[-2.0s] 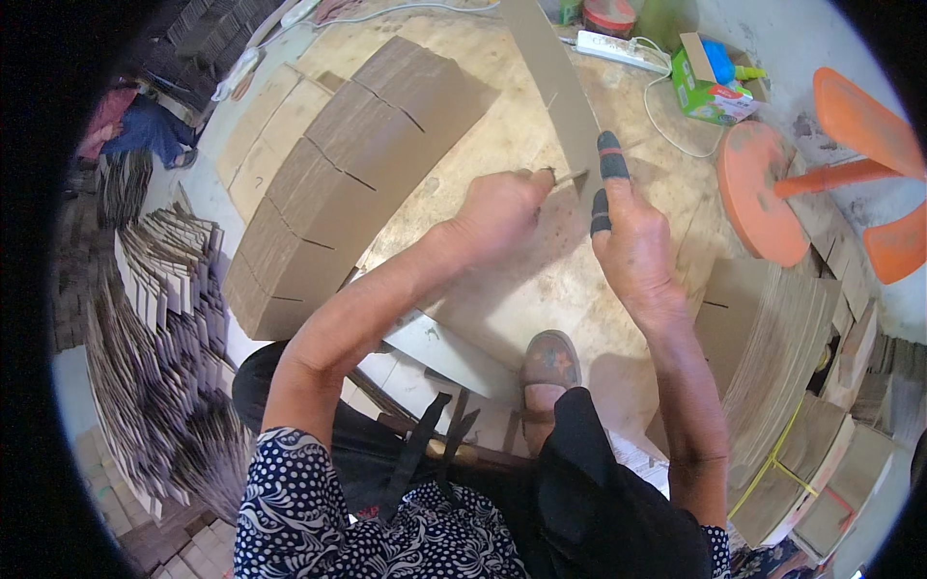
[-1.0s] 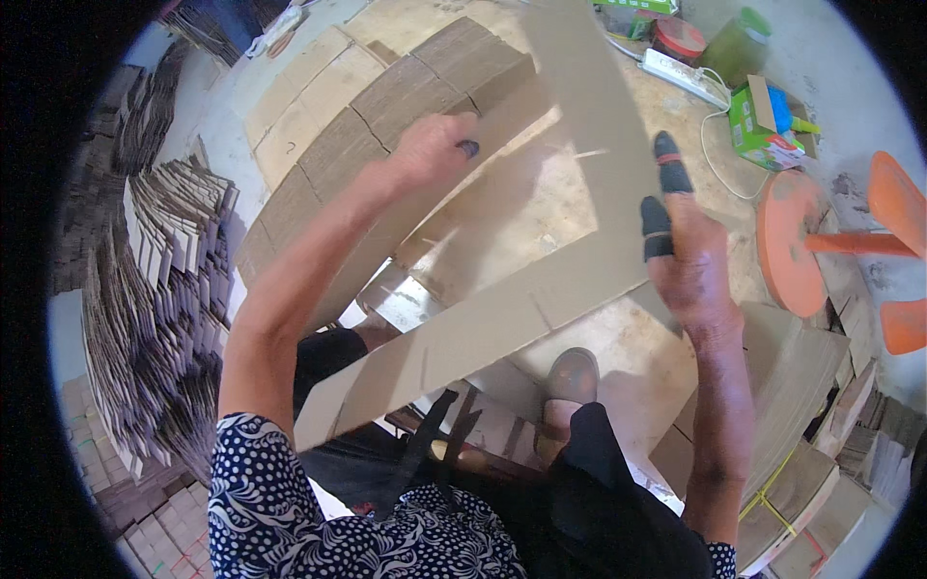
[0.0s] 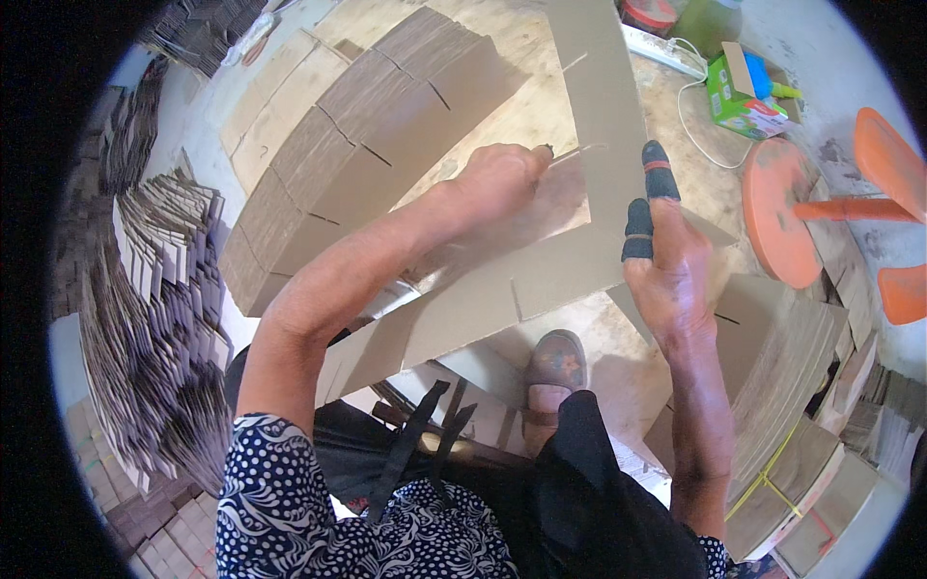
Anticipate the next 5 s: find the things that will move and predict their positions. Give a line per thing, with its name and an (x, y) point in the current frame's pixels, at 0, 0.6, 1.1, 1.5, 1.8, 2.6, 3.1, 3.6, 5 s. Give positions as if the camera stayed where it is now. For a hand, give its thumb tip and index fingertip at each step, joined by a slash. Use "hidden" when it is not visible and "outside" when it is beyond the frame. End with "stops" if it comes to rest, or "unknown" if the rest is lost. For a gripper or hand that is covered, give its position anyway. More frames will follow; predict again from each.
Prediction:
short slotted cardboard strip: (608, 138) (597, 191) (600, 174) (612, 172) (591, 176) (702, 138) (702, 138) (707, 153) (698, 159)
long slotted cardboard strip: (492, 300) (478, 290) (498, 296) (516, 313) (509, 324) (601, 283) (617, 316) (544, 336) (622, 296)
long slotted cardboard strip: (463, 224) (479, 252) (490, 243) (505, 267) (492, 275) (569, 222) (569, 222) (521, 243) (583, 209)
long slotted cardboard strip: hidden (375, 181) (405, 201) (440, 211) (457, 201) (521, 152) (521, 152) (470, 183) (544, 138)
short slotted cardboard strip: hidden hidden hidden hidden hidden (697, 397) (744, 368) (580, 278) (501, 235)
left hand: (524, 183)/(531, 171) (419, 125)/(402, 88) (425, 181)/(425, 166) (469, 186)/(474, 172) (508, 154)/(512, 147) (442, 379)/(451, 320) (474, 356)/(482, 344) (502, 347)/(500, 337) (424, 229)/(406, 199)
right hand: (636, 236)/(651, 156) (618, 224)/(619, 165) (626, 218)/(623, 155) (644, 231)/(633, 164) (619, 244)/(604, 175) (761, 241)/(762, 217) (733, 421)/(758, 409) (658, 342)/(681, 287) (598, 345)/(582, 310)

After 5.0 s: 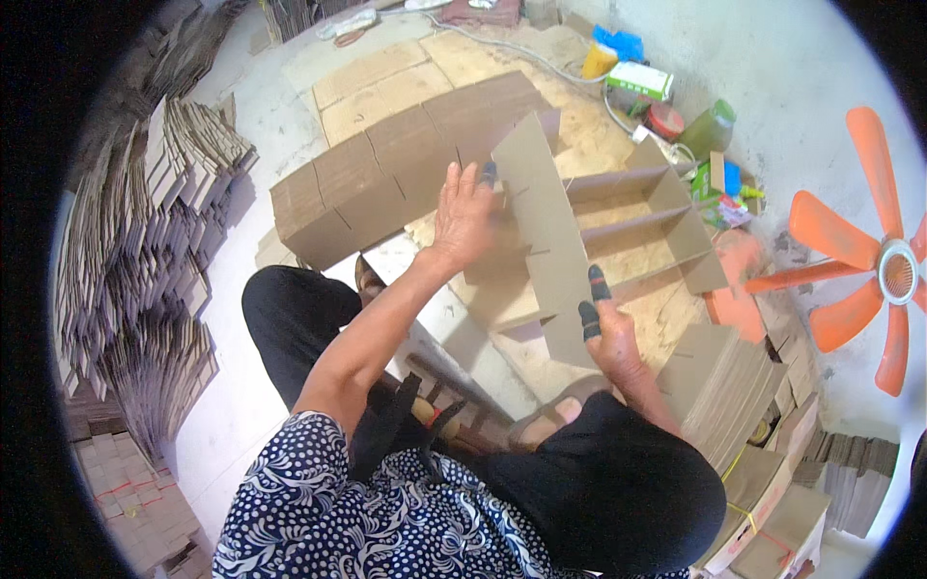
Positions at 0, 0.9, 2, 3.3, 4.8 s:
short slotted cardboard strip: (678, 210) (678, 210) (687, 222) hidden (657, 238)
long slotted cardboard strip: (616, 285) (616, 285) (621, 301) (560, 324) (550, 322)
long slotted cardboard strip: (601, 232) (592, 249) (595, 251) (533, 271) (531, 275)
long slotted cardboard strip: (579, 188) (570, 203) (564, 210) (503, 223) (512, 227)
short slotted cardboard strip: (547, 232) (539, 249) (537, 252) (465, 278) (457, 260)
short slotted cardboard strip: hidden (691, 370) (691, 370) (623, 255) (538, 246)
left hand: (485, 219)/(483, 192) (494, 284)/(500, 277) (500, 283)/(499, 279) (516, 333)/(518, 324) (511, 325)/(513, 316)
right hand: (592, 332)/(586, 300) (583, 332)/(581, 307) (571, 321)/(568, 309) (668, 312)/(681, 282) (579, 302)/(564, 279)

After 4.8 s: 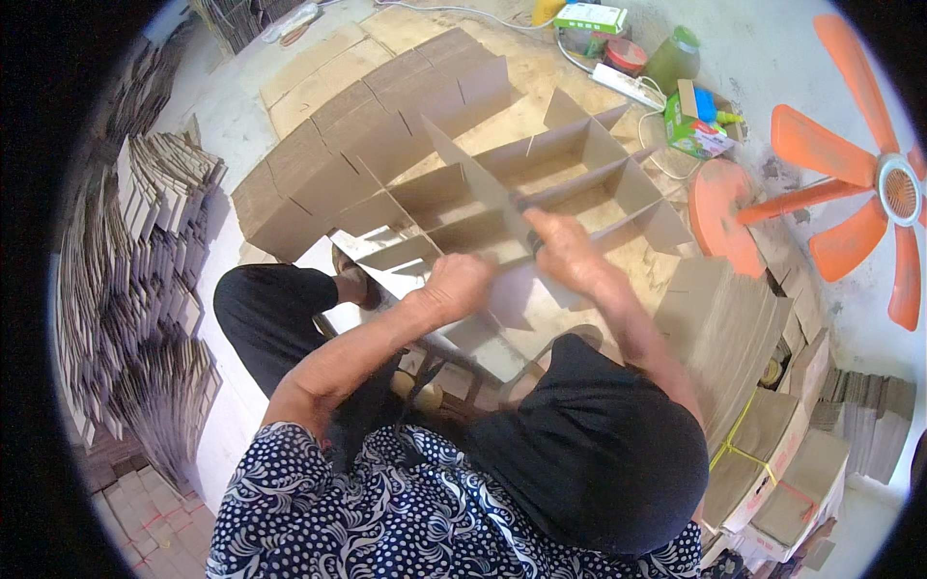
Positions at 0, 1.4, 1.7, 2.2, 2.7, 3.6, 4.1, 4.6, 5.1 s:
short slotted cardboard strip: (620, 166) (605, 181) (620, 190) (597, 183) (593, 170) (586, 148) (597, 182) (615, 212) hidden
long slotted cardboard strip: (514, 272) (514, 285) (538, 274) (538, 273) (546, 279) (543, 281) (488, 304) (500, 303) hidden
long slotted cardboard strip: (492, 227) (482, 232) (486, 236) (493, 230) (482, 236) (480, 237) (484, 238) (512, 249) hidden
long slotted cardboard strip: (463, 181) (445, 193) (465, 192) (461, 188) (447, 191) (451, 191) (447, 191) (475, 204) hidden
short slotted cardboard strip: (413, 224) (425, 244) (428, 247) (394, 250) (391, 244) (391, 236) (392, 239) (398, 272) hidden
short slotted cardboard strip: (492, 195) (507, 225) (494, 208) (461, 218) (460, 214) (466, 217) (471, 222) (465, 261) hidden
short slotted cardboard strip: (688, 311) (688, 311) (677, 321) (677, 232) (588, 187) (563, 186) (538, 202) (562, 254) hidden
short slotted cardboard strip: hidden hidden hidden hidden hidden hidden (686, 311) (686, 311) (691, 341)
left hand: (478, 283)/(480, 273) (476, 299)/(477, 286) (534, 268)/(530, 251) (522, 278)/(520, 271) (531, 284)/(529, 277) (524, 288)/(525, 278) (529, 294)/(535, 275) (427, 312)/(448, 272) (463, 235)/(465, 229)
right hand: (543, 246)/(523, 225) (591, 269)/(584, 236) (675, 370)/(703, 353) (699, 303)/(726, 274) (640, 205)/(628, 176) (616, 209)/(592, 179) (584, 247)/(581, 238) (506, 239)/(507, 232) (671, 413)/(689, 402)

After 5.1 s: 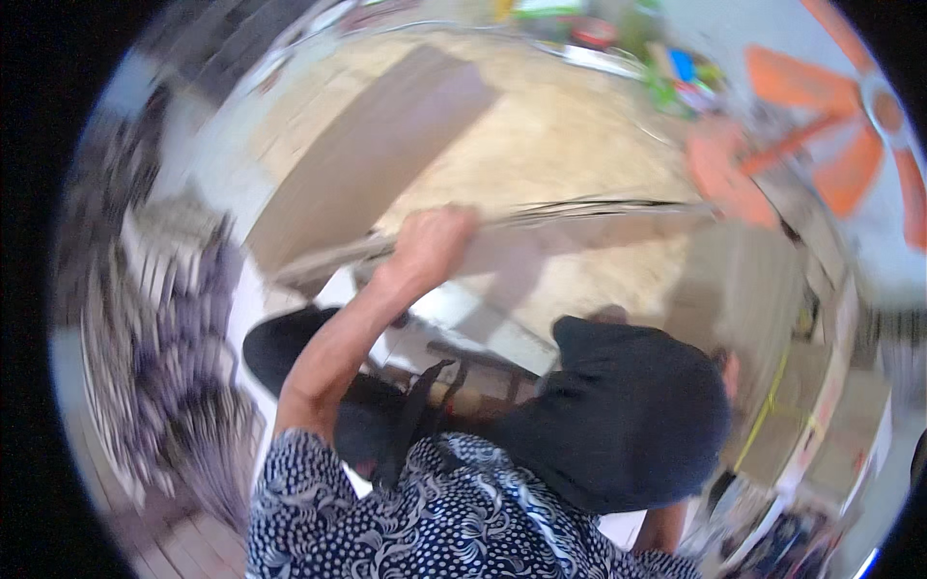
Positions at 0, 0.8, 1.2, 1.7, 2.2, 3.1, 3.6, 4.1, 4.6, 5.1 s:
short slotted cardboard strip: (710, 297) (768, 260) (635, 123) (502, 52) (497, 57) (541, 88) (521, 109) (512, 106) (501, 81) (530, 95)
long slotted cardboard strip: hidden (373, 184) (385, 180) (377, 173) (377, 164) (450, 220) (465, 245) (454, 260) (451, 269) (462, 241)
long slotted cardboard strip: hidden hidden hidden hidden hidden (384, 169) (384, 169) (387, 157) (386, 176) (427, 182)
left hand: (461, 235)/(463, 230) (265, 383)/(251, 378) (351, 156)/(345, 137) (399, 122)/(392, 112) (384, 103)/(387, 98) (517, 158)/(521, 149) (518, 169)/(519, 162) (427, 115)/(414, 82) (435, 122)/(427, 116) (485, 148)/(490, 137)
right hand: (703, 374)/(718, 359) (730, 362)/(746, 351) (674, 174)/(684, 156) (532, 102)/(534, 54) (523, 102)/(519, 49) (574, 167)/(574, 111) (575, 187)/(567, 136) (553, 134)/(548, 101) (560, 149)/(541, 99) (569, 153)/(557, 107)

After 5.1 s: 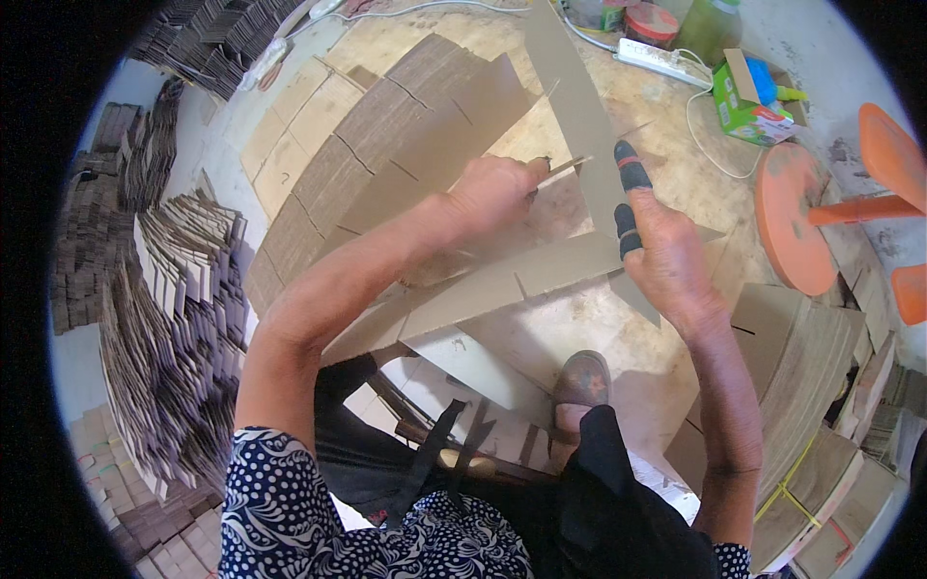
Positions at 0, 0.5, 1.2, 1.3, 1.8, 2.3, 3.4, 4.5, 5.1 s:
short slotted cardboard strip: (591, 145) (559, 171) (584, 204) (595, 215) (604, 202) (594, 206) (699, 169) (723, 180) (717, 171)
long slotted cardboard strip: (492, 289) (500, 299) (499, 328) (506, 331) (531, 348) (535, 348) (595, 365) (565, 405) (550, 393)
long slotted cardboard strip: (449, 232) (479, 258) (484, 286) (492, 289) (515, 307) (515, 306) (570, 260) (519, 325) (507, 336)
long slotted cardboard strip: (406, 174) (406, 174) (393, 175) (390, 161) (455, 233) (474, 215) (512, 190) (465, 247) (457, 248)
short slotted cardboard strip: hidden hidden hidden hidden (737, 357) (737, 357) (741, 395) (551, 386) (523, 373)
left hand: (523, 197)/(530, 182) (518, 230)/(529, 213) (403, 147)/(385, 127) (395, 145)/(379, 130) (450, 241)/(448, 231) (507, 187)/(503, 181) (483, 398)/(480, 377) (536, 370)/(536, 359) (538, 366)/(540, 355)
right hand: (638, 233)/(628, 164) (623, 250)/(603, 186) (603, 250)/(590, 193) (614, 252)/(606, 195) (638, 247)/(630, 177) (631, 256)/(611, 198) (739, 418)/(770, 402) (652, 336)/(646, 291) (619, 335)/(610, 290)

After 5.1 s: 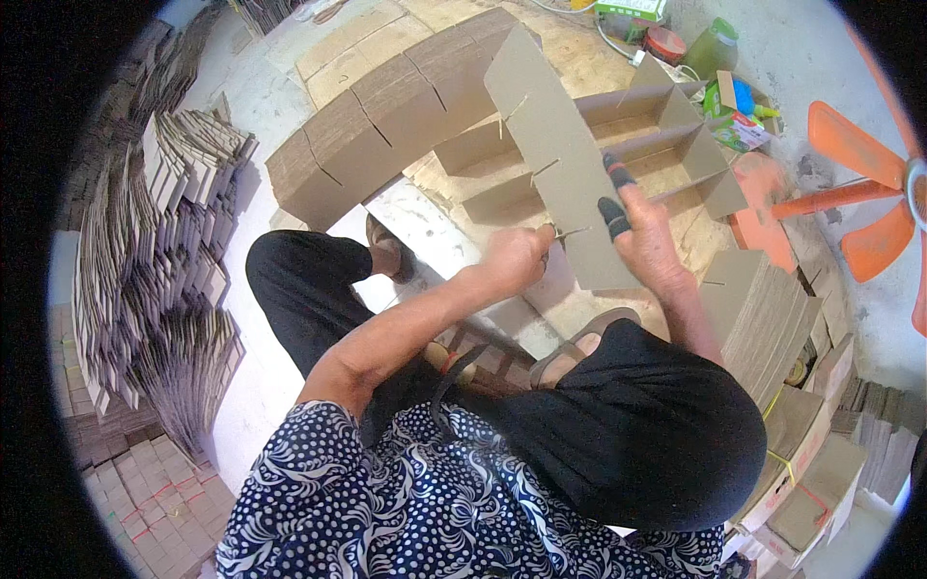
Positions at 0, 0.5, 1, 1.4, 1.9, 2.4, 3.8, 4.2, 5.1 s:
short slotted cardboard strip: (692, 138) (688, 129) (688, 129) (688, 129) (688, 129) (696, 137) (649, 140) (662, 151) (649, 163)
long slotted cardboard strip: (558, 239) (631, 190) (631, 190) (631, 190) (631, 190) (647, 203) (562, 238) (554, 239) (592, 241)
long slotted cardboard strip: (529, 191) (612, 145) (585, 134) (585, 134) (585, 134) (618, 145) (508, 188) (518, 181) (556, 193)
long slotted cardboard strip: (492, 140) (571, 106) (571, 106) (563, 113) (560, 120) (571, 116) (479, 156) (488, 147) (519, 148)
short slotted cardboard strip: (562, 159) (562, 147) (543, 144) (538, 138) (529, 159) (544, 177) (460, 186) (463, 187) (454, 203)
short slotted cardboard strip: hidden (719, 292) (719, 292) (719, 292) (719, 292) (720, 297) (571, 158) (543, 175) (511, 184)
short slotted cardboard strip: hidden hidden hidden hidden hidden hidden (685, 300) (685, 300) (781, 259)
left hand: (535, 256)/(538, 247) (516, 212)/(522, 180) (490, 195)/(499, 174) (472, 153)/(476, 145) (478, 156)/(480, 148) (554, 191)/(557, 171) (538, 266)/(537, 250) (536, 261)/(537, 247) (556, 253)/(561, 242)
right hand: (613, 211)/(611, 164) (611, 227)/(601, 185) (601, 239)/(592, 204) (598, 239)/(590, 212) (578, 243)/(575, 228) (688, 305)/(711, 293) (646, 201)/(620, 165) (596, 220)/(581, 194) (765, 332)/(784, 323)

